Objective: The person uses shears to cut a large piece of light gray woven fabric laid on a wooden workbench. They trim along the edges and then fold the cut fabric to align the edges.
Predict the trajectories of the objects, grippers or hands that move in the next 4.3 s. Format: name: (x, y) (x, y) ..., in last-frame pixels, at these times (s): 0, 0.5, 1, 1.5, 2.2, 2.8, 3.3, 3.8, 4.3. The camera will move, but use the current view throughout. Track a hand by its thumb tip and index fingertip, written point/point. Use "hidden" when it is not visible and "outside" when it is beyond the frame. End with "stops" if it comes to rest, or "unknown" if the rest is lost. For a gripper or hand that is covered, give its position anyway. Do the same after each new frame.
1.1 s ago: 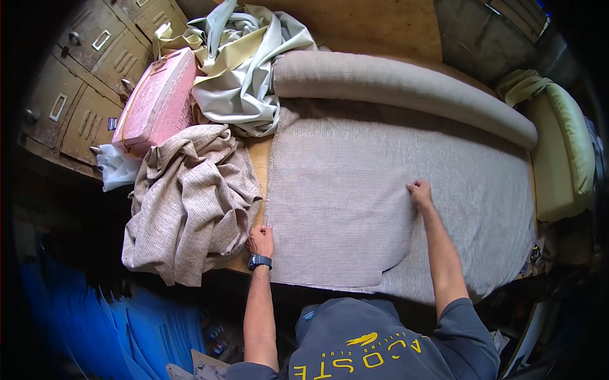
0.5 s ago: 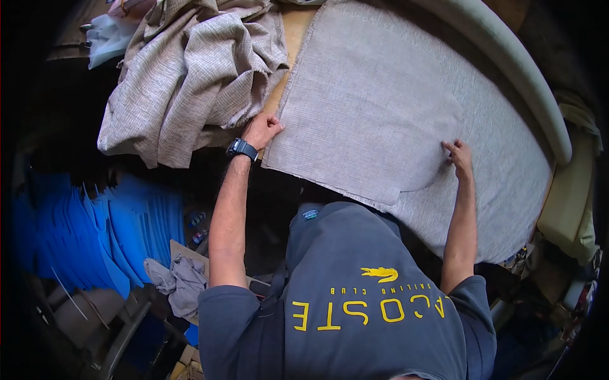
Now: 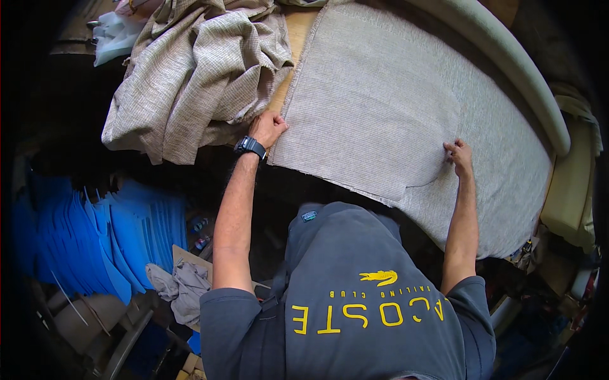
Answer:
cut gray fabric panel: (369, 122) (372, 114) (371, 107) stops
large light gray woven fabric sheet: (485, 133) (485, 133) (485, 133) (485, 133) (485, 133) (485, 133) (485, 133) (489, 191) (473, 185)
metal shears: (525, 253) (525, 253) (525, 253) (525, 253) (525, 253) (525, 253) (525, 253) (513, 252) (469, 289)
left hand: (287, 126)/(279, 125) (286, 124)/(281, 117) (328, 118)/(316, 92) (323, 125)/(313, 97) (320, 111)/(312, 85) (312, 100)/(306, 80) (327, 155)/(318, 142) (375, 213)/(374, 204) (416, 230)/(420, 226)
right hand: (445, 143)/(446, 142) (443, 147)/(446, 144) (342, 110)/(348, 88) (317, 47)/(325, 28) (395, 155)/(413, 140) (422, 181)/(435, 174) (506, 249)/(506, 247) (504, 256)/(506, 256) (453, 283)/(448, 286)

